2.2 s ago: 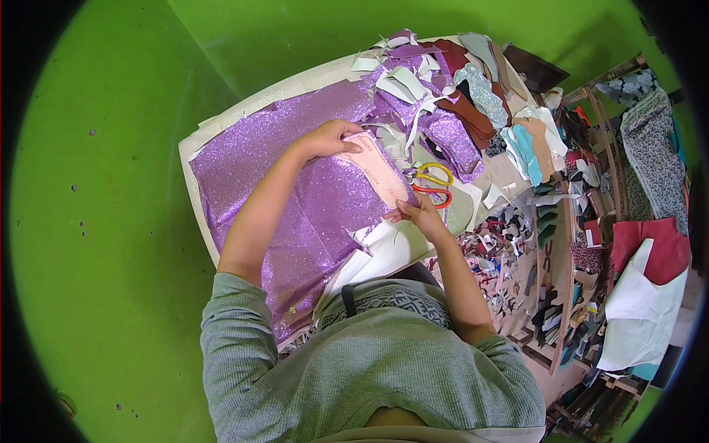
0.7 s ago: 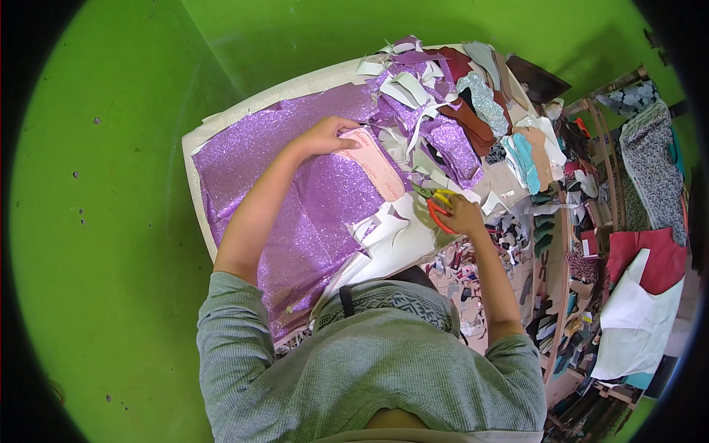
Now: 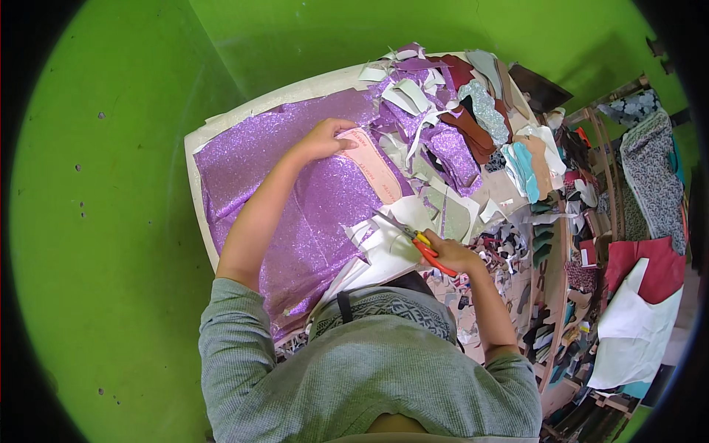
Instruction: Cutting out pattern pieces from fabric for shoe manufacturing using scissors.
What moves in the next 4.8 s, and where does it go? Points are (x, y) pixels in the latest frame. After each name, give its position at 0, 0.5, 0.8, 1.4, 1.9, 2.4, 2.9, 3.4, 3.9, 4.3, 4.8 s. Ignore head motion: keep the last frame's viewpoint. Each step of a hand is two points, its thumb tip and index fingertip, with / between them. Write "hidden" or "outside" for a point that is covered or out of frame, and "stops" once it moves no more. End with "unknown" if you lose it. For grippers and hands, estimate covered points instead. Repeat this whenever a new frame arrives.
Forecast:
scissors with orange and yellow handles: (413, 236) (398, 227) (409, 235) (409, 231) (403, 228) (403, 229) (401, 229) (403, 237) (401, 232) (403, 235) (406, 239)
right hand: (417, 262)/(424, 240) (400, 253)/(408, 235) (413, 256)/(421, 241) (407, 252)/(417, 240) (403, 247)/(410, 239) (403, 247)/(412, 244) (403, 240)/(408, 249) (409, 247)/(416, 259) (404, 242)/(409, 252) (408, 243)/(417, 260) (414, 242)/(418, 264)

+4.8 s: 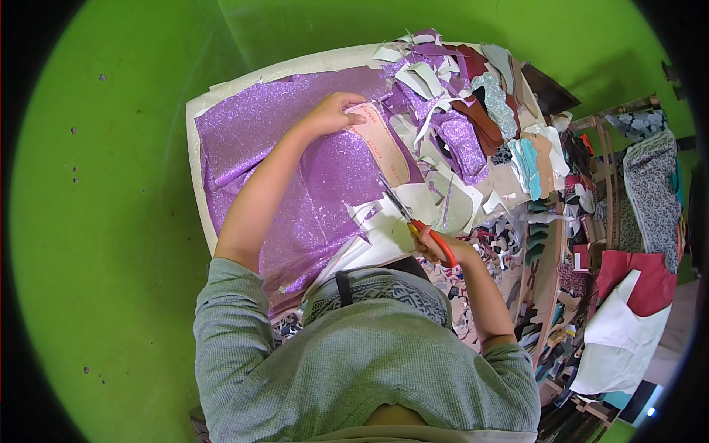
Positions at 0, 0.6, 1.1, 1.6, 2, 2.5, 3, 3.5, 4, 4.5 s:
scissors with orange and yellow handles: (411, 221) (411, 220) (409, 216) (408, 211) (404, 207) (398, 203) (393, 201) (391, 200) (387, 196) (387, 194)
right hand: (419, 225)/(420, 248) (418, 228)/(418, 246) (409, 224)/(412, 238) (407, 224)/(409, 226) (404, 219)/(406, 226) (394, 216)/(398, 218) (390, 214)/(393, 223) (389, 215)/(393, 221) (385, 208)/(387, 217) (383, 204)/(386, 211)

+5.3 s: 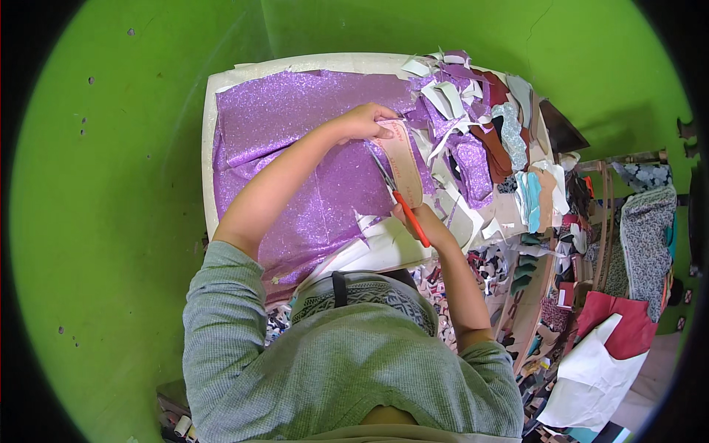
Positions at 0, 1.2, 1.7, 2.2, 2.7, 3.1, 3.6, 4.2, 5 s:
pink pattern template with purple glitter fabric piece: (402, 161) (403, 151) (399, 153) (401, 153) (406, 149) (404, 149) (404, 154) (409, 149) (414, 145)
scissors with orange and yellow handles: (395, 192) (393, 182) (392, 178) (393, 175) (394, 176) (395, 174) (393, 173) (391, 172) (385, 167)
right hand: (389, 210)/(393, 213) (377, 204)/(395, 186) (378, 198)/(394, 184) (383, 194)/(396, 191) (384, 197)/(398, 188) (378, 198)/(414, 176) (374, 199)/(411, 176) (370, 194)/(399, 181) (366, 184)/(400, 179)

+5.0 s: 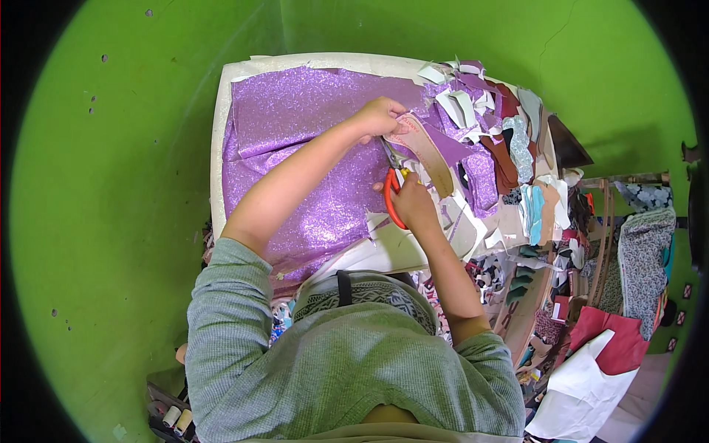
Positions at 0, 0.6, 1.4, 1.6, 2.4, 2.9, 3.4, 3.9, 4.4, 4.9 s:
pink pattern template with purple glitter fabric piece: (428, 152) (419, 154) (429, 200) (429, 187) (416, 208) (427, 214) (421, 218) (428, 221) (425, 222) (411, 210)
scissors with orange and yellow handles: (397, 171) (420, 199) (453, 211) (470, 218) stops
left hand: (406, 131)/(413, 124) (403, 135)/(403, 123) (429, 178)/(426, 160) (415, 165)/(405, 154) (399, 190)/(405, 188) (397, 193)/(410, 186) (392, 200)/(401, 190) (394, 206)/(407, 195) (405, 204)/(405, 194) (413, 211)/(403, 200)
right hand: (377, 186)/(410, 184) (408, 204)/(429, 200) (429, 212)/(413, 200) (431, 195)/(421, 174) (420, 206)/(426, 172) (431, 210)/(439, 168) (427, 214)/(429, 173) (435, 218)/(438, 176) (432, 216)/(437, 177) (426, 207)/(421, 200)

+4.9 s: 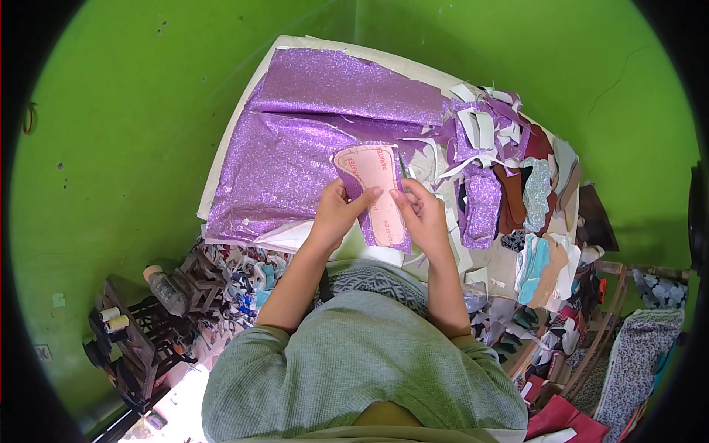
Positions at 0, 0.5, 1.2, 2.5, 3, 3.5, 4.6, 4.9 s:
pink pattern template with purple glitter fabric piece: (378, 192) (376, 182) (368, 182) (376, 186) (319, 154) (295, 150) (285, 156) (284, 158)
scissors with orange and yellow handles: (407, 185) (407, 185) (407, 185) (407, 185) (406, 193) (423, 187) (380, 209) (380, 210)
left hand: (377, 191)/(373, 179) (384, 208)/(371, 185) (373, 201)/(361, 174) (377, 208)/(369, 180) (338, 174)/(315, 155) (331, 168)/(296, 156) (332, 154)/(304, 148) (331, 154)/(307, 149)
right hand: (394, 194)/(393, 188) (396, 199)/(397, 183) (396, 222)/(395, 189) (412, 170)/(412, 156) (402, 222)/(421, 208) (414, 206)/(414, 204) (375, 234)/(369, 227) (369, 227)/(369, 233)

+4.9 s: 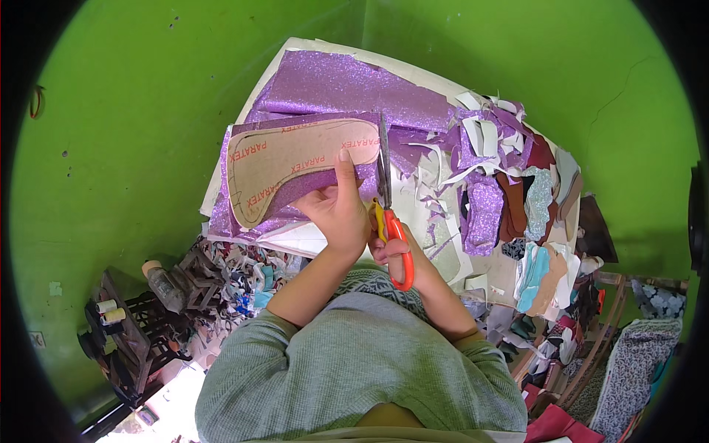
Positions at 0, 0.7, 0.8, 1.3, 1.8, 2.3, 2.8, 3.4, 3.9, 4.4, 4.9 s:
pink pattern template with purple glitter fabric piece: (294, 156) (303, 155) (299, 154) (303, 155) (308, 155) (311, 142) (311, 144) (319, 141) (325, 146) (328, 149) (337, 155)
scissors with orange and yellow handles: (387, 210) (393, 212) (390, 211) (397, 214) (403, 218) (418, 224) (418, 233) (417, 242) (412, 243) stops
left hand: (340, 154)/(316, 149) (353, 162)/(314, 150) (352, 162)/(316, 150) (353, 163)/(323, 152) (357, 168)/(322, 153) (357, 167)/(317, 147) (356, 173)/(314, 149) (353, 179)/(322, 144) (355, 187)/(327, 145) (355, 190)/(328, 146) (358, 195)/(333, 149)
right hand: (374, 229)/(373, 235) (378, 240)/(374, 231) (377, 238)/(375, 231) (384, 240)/(384, 232) (387, 244)/(387, 238) (414, 251)/(403, 236) (414, 263)/(402, 252) (413, 272)/(405, 257) (410, 275)/(406, 261) stops

